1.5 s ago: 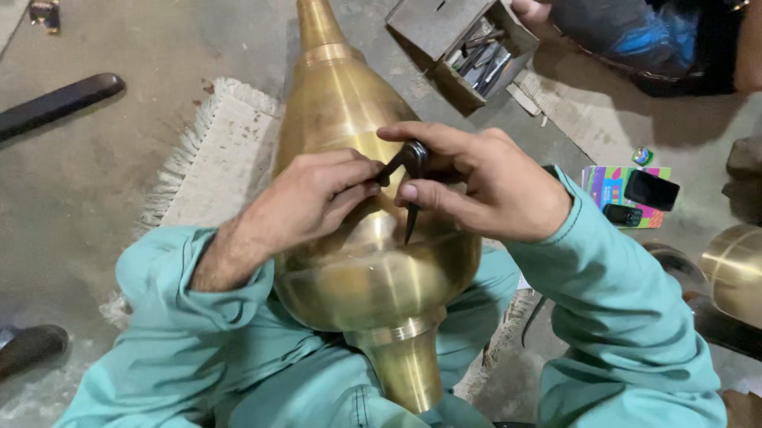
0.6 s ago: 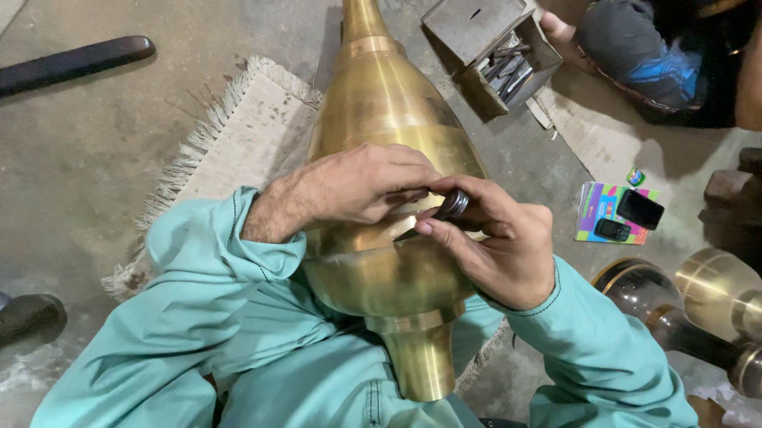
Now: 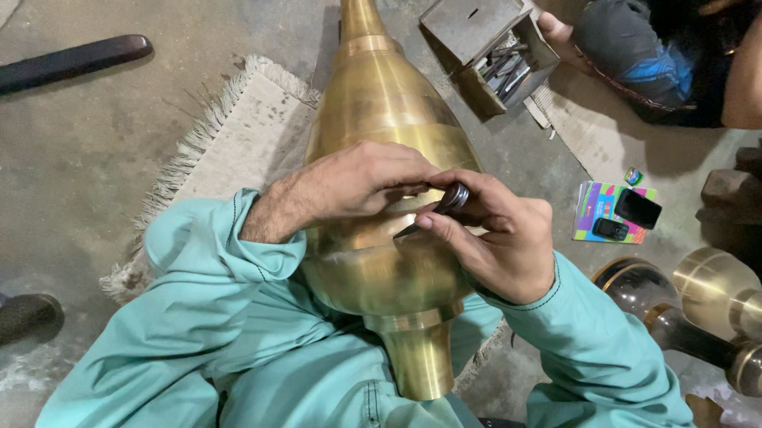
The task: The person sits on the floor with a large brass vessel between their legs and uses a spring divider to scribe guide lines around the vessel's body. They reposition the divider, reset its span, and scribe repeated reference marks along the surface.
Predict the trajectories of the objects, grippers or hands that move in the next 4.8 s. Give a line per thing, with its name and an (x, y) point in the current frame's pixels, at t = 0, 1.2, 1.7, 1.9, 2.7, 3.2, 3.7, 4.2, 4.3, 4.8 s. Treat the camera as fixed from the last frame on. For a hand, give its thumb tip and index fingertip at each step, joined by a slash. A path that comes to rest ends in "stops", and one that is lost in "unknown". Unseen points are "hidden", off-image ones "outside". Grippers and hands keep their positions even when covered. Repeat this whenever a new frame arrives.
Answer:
dark metal divider: (441, 204) (490, 175) (498, 181) (499, 180) (458, 200) (452, 198) (451, 197) (457, 190) (472, 180) (492, 179)
large brass vessel: (391, 202) (419, 200) (433, 204) (433, 204) (409, 198) (404, 198) (401, 198) (403, 202) (408, 203) (425, 202)
left hand: (416, 202)/(450, 175) (442, 186)/(453, 169) (447, 188)/(459, 171) (448, 189)/(460, 170) (420, 192)/(455, 173) (417, 191)/(447, 172) (416, 195)/(448, 173) (427, 194)/(444, 175) (427, 191)/(444, 171) (440, 190)/(455, 169)
right hand: (425, 216)/(437, 176) (497, 188)/(501, 133) (504, 193)/(506, 144) (504, 194)/(506, 146) (443, 213)/(455, 168) (438, 213)/(447, 167) (437, 214)/(446, 167) (448, 206)/(450, 155) (470, 199)/(468, 142) (496, 195)/(495, 141)

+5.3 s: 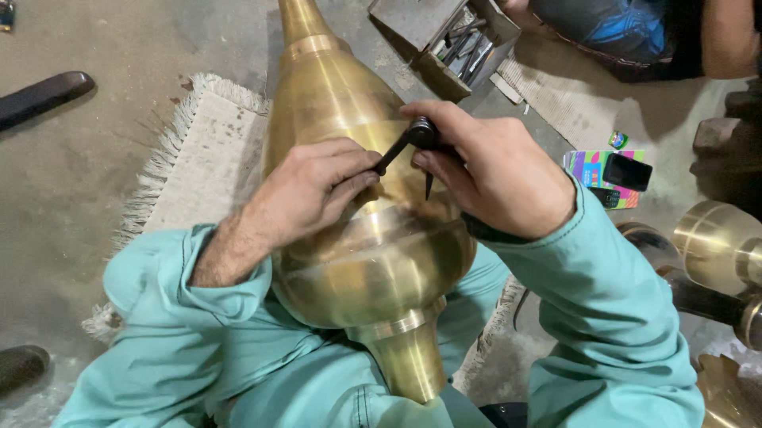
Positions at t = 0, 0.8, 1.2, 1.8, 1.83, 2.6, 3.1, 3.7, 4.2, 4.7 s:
dark metal divider: (413, 146) (422, 113) (424, 122) (431, 137) (431, 137) (432, 146) (429, 158) (430, 164) (430, 162) (425, 171)
large brass vessel: (361, 200) (410, 177) (403, 181) (397, 184) (396, 185) (391, 195) (374, 206) stops
left hand: (373, 181)/(379, 157) (392, 169)/(388, 148) (391, 173)/(387, 150) (391, 178)/(390, 158) (391, 177)/(390, 157) (393, 183)/(392, 162) (389, 178)/(394, 160) (384, 184)/(399, 155) (382, 184)/(398, 158) (379, 189)/(395, 165)
right hand: (420, 160)/(408, 108) (433, 125)/(425, 79) (435, 135)/(430, 88) (439, 146)/(440, 103) (439, 146)/(440, 103) (441, 157)/(439, 115) (432, 174)/(432, 119) (430, 178)/(432, 133) (432, 179)/(430, 134) (420, 192)/(418, 134)

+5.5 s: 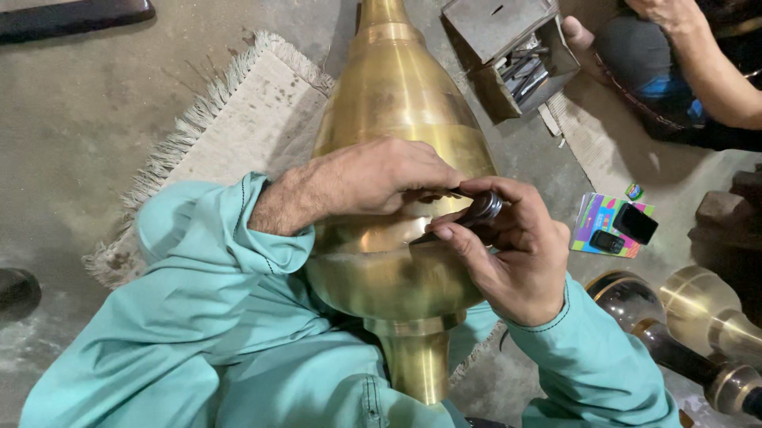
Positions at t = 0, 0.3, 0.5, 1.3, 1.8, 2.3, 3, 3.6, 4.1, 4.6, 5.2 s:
dark metal divider: (467, 213) (466, 213) (468, 211) (513, 191) (517, 172) (514, 147) (515, 165) (487, 176) (388, 150) (385, 170) (385, 157)
large brass vessel: (400, 202) (401, 202) (402, 201) (431, 207) (446, 206) (476, 200) (479, 204) (440, 195) (391, 168) (378, 164) (380, 161)
left hand: (424, 203)/(461, 187) (426, 212)/(463, 187) (422, 203)/(464, 185) (455, 197)/(472, 178) (459, 192)/(471, 170) (470, 188)/(471, 164) (470, 194)/(476, 173) (442, 183)/(451, 170) (406, 174)/(448, 149) (420, 171)/(443, 163) (418, 167)/(441, 160)
right hand: (449, 224)/(474, 181) (446, 223)/(472, 180) (445, 220)/(469, 175) (517, 211)/(519, 156) (523, 191)/(531, 129) (517, 164)/(530, 121) (523, 176)/(538, 143) (501, 187)/(492, 140) (384, 143)/(388, 124) (387, 178)/(387, 159) (381, 163)/(377, 148)

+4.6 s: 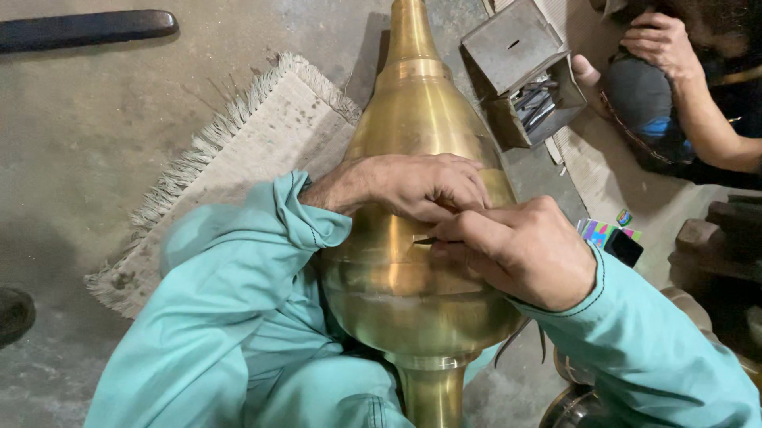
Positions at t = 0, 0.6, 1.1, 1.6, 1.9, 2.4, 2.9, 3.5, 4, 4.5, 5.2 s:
dark metal divider: (436, 238) (435, 223) (486, 224) (583, 225) (651, 229) (611, 212) (605, 232) (594, 232) (599, 244) stops
large brass vessel: (421, 224) (423, 219) (433, 229) (505, 273) (554, 275) (552, 249) (557, 249) (557, 250) (556, 250) (551, 250) (544, 250)
left hand: (465, 235)/(486, 228) (460, 229)/(483, 224) (480, 229)/(487, 223) (530, 252)/(538, 232) (613, 254)/(611, 232) (594, 234)/(582, 220) (586, 240)/(577, 229) (582, 238)/(570, 229) (585, 241)/(577, 233) (588, 245)/(588, 235) (585, 244)/(584, 235)
right hand: (447, 255)/(448, 237) (440, 239)/(438, 225) (499, 223)/(503, 212) (592, 239)/(625, 198) (649, 231)/(673, 206) (607, 213)/(617, 189) (612, 236)/(616, 215) (598, 237)/(603, 218) (611, 248)/(612, 224) (599, 256)/(612, 229) (597, 254)/(611, 228)

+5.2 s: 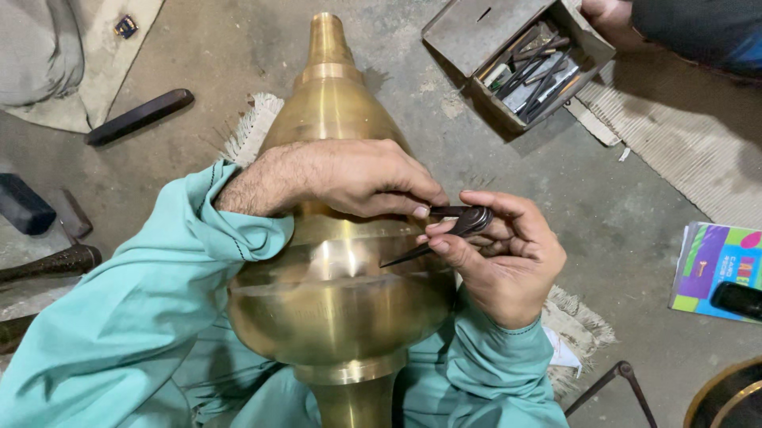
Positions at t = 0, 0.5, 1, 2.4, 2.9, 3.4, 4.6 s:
dark metal divider: (452, 226) (479, 210) (479, 212) (388, 183) (387, 189) (393, 182) outside
large brass vessel: (337, 228) (353, 229) (365, 229) (306, 219) (307, 217) (304, 217) (184, 299)
left hand: (421, 220)/(442, 209) (428, 214)/(444, 199) (428, 216)/(444, 202) (380, 193)/(392, 196) (384, 194)/(385, 198) (388, 193)/(396, 201) outside
right hand: (442, 234)/(471, 193) (484, 221)/(486, 176) (483, 223)/(484, 184) (365, 172)/(372, 170) (363, 182)/(369, 178) (368, 173)/(375, 173) outside

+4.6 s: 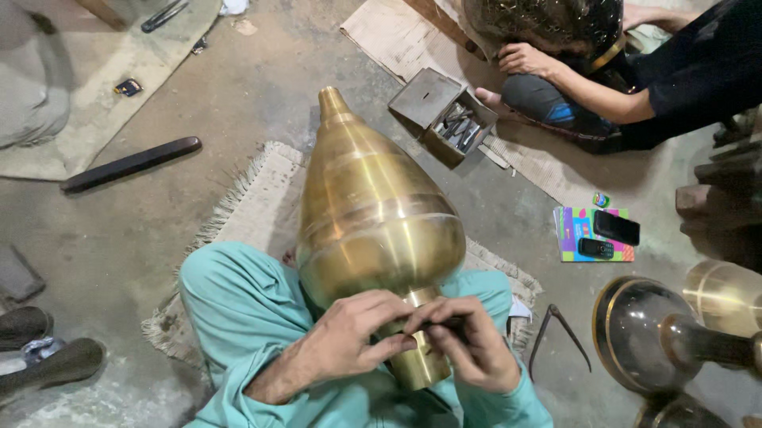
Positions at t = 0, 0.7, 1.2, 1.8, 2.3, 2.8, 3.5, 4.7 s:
dark metal divider: (431, 321) (397, 281) (398, 278) (400, 275) (395, 236) (377, 136) (397, 154) (377, 179)
large brass vessel: (376, 214) (376, 214) (376, 214) (376, 214) (371, 207) (359, 185) (365, 187) (356, 189)
left hand: (405, 338)/(401, 319) (391, 304)/(382, 314) (394, 302)/(384, 310) (395, 300)/(383, 308) (382, 261)/(384, 241) (367, 160)/(372, 146) (371, 173)/(382, 155) (367, 193)/(385, 162)
right hand: (442, 328)/(442, 310) (392, 286)/(380, 293) (392, 284)/(382, 288) (394, 280)/(384, 287) (395, 240)/(389, 227) (374, 134)/(365, 116) (397, 150)/(389, 133) (366, 183)/(367, 157)

